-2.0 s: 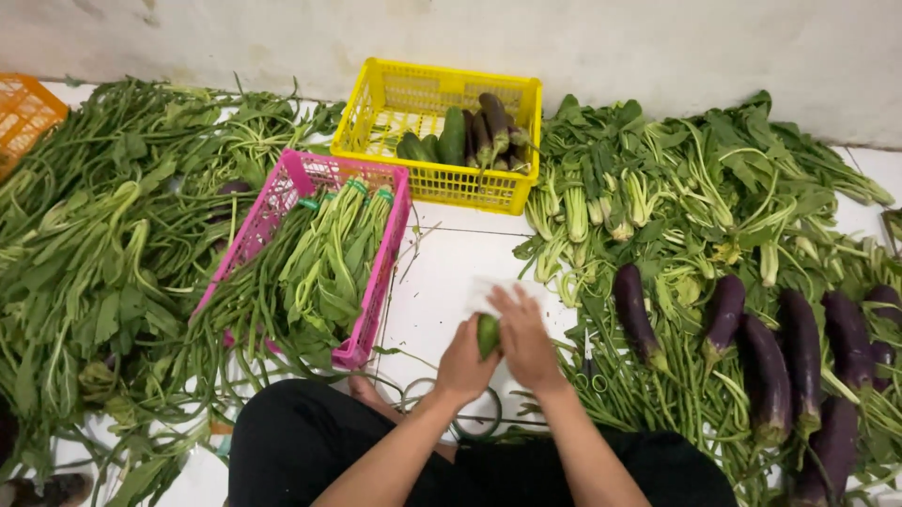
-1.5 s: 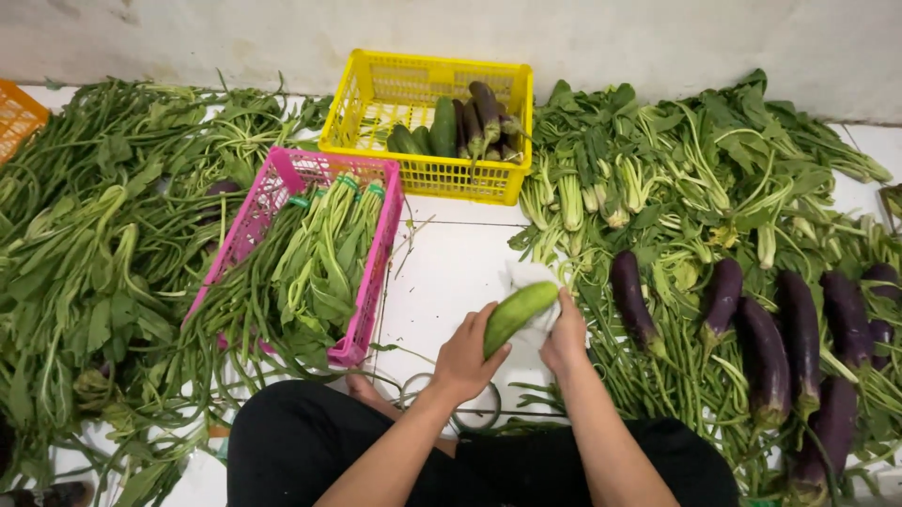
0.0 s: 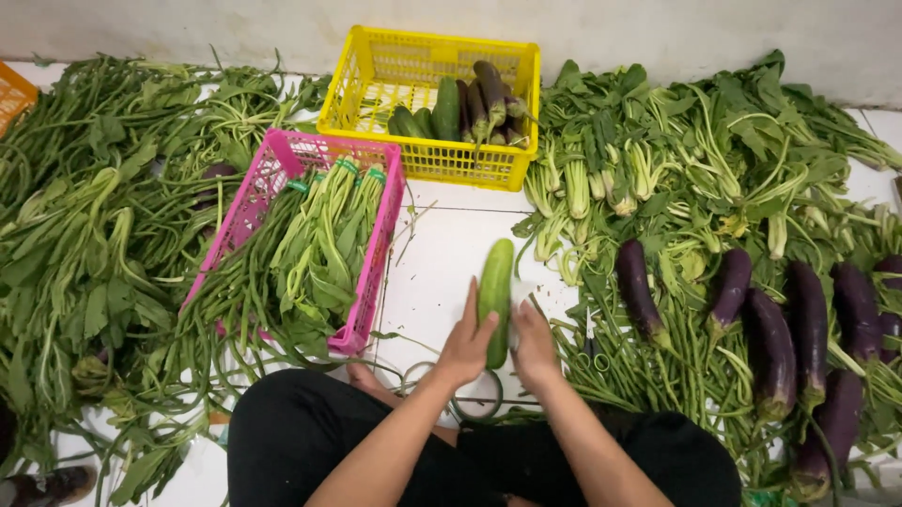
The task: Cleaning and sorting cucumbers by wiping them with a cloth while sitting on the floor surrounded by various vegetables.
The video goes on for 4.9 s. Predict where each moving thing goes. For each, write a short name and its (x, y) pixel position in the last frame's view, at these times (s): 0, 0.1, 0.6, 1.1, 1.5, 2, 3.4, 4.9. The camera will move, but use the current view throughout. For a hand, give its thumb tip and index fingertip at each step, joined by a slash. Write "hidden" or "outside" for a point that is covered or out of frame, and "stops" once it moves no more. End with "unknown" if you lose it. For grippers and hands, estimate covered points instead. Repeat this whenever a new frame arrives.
light green cucumber: (495, 300) (483, 294) (510, 309) (500, 325) (480, 292) (506, 324) (487, 322) (526, 315)
white wiping cloth: (520, 307) (517, 311) (533, 302) (509, 267) (475, 297) (519, 262) (508, 293) (554, 253)
left hand: (496, 309)/(477, 279) (481, 302)/(464, 278) (505, 316)/(492, 288) (506, 317)/(497, 295) (472, 308)/(479, 298) (508, 332)/(496, 295) (488, 347)/(481, 312) (530, 338)/(519, 316)
right hand: (514, 305)/(521, 295) (508, 329)/(515, 316) (533, 292)/(541, 284) (508, 297)/(498, 264) (492, 332)/(475, 301) (520, 298)/(508, 267) (499, 297)/(482, 290) (578, 265)/(571, 264)

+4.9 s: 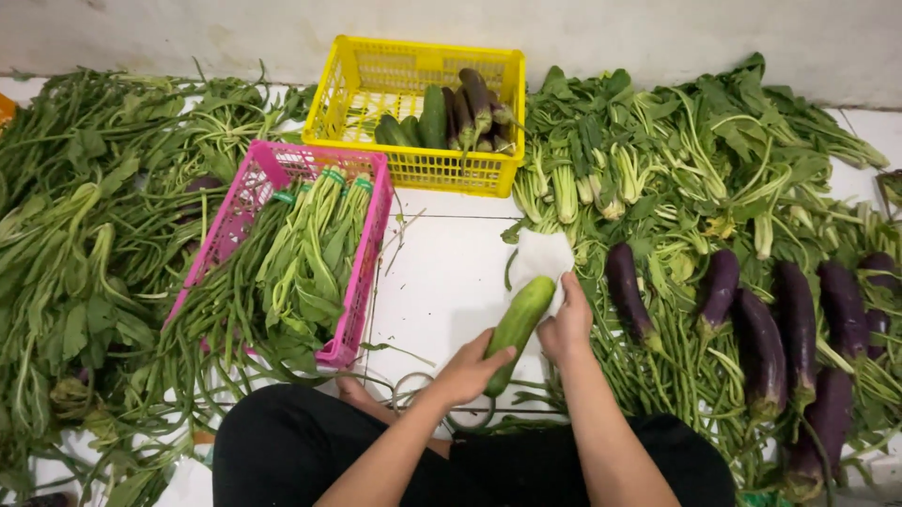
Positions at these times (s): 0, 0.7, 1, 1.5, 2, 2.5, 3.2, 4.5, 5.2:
light green cucumber: (516, 327) (491, 320) (473, 306) (485, 343) (499, 313) (498, 312) (461, 283) (485, 303) (421, 113)
white wiping cloth: (543, 263) (504, 271) (490, 307) (499, 309) (516, 276) (526, 300) (500, 301) hidden (521, 362)
left hand: (520, 350)/(508, 327) (497, 345)/(478, 322) (467, 339)/(454, 321) (492, 361)/(482, 319) (486, 343)/(471, 312) (498, 329)/(486, 318) (454, 297)/(447, 288) (464, 329)/(467, 305) (485, 338)/(487, 345)
right hand: (567, 275)/(560, 274) (510, 297)/(496, 271) (463, 326)/(451, 304) (495, 318)/(493, 319) (541, 284)/(534, 276) (529, 290)/(525, 279) (508, 300)/(510, 282) (471, 318)/(492, 299) (426, 153)/(442, 116)

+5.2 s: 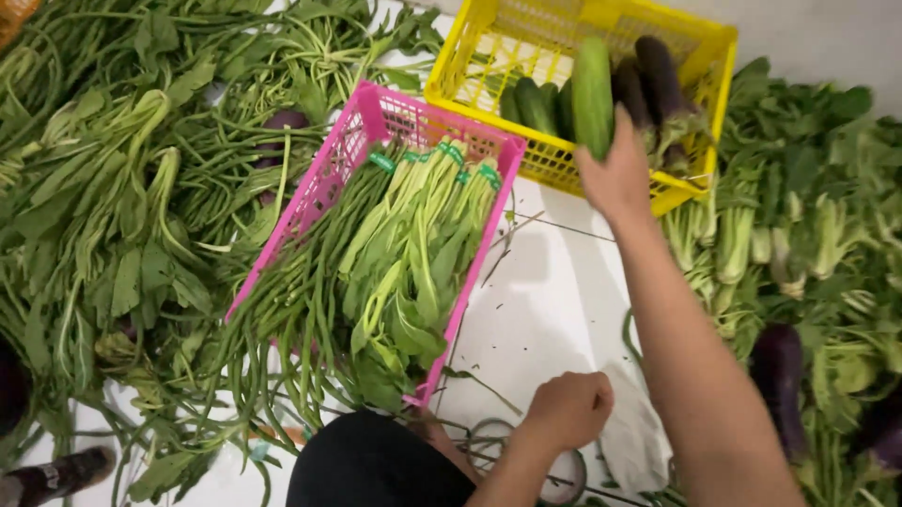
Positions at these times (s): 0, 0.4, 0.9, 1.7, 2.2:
light green cucumber: (592, 99) (556, 92) (547, 111) stops
left hand: (601, 405)/(599, 410) (608, 411)/(597, 418) (591, 397)/(603, 385) (592, 418)/(607, 415) (590, 419)/(607, 416)
right hand: (585, 154)/(620, 111) (556, 121)/(559, 96) (585, 184)/(595, 150) (670, 442)/(669, 421) (833, 445)/(834, 423)

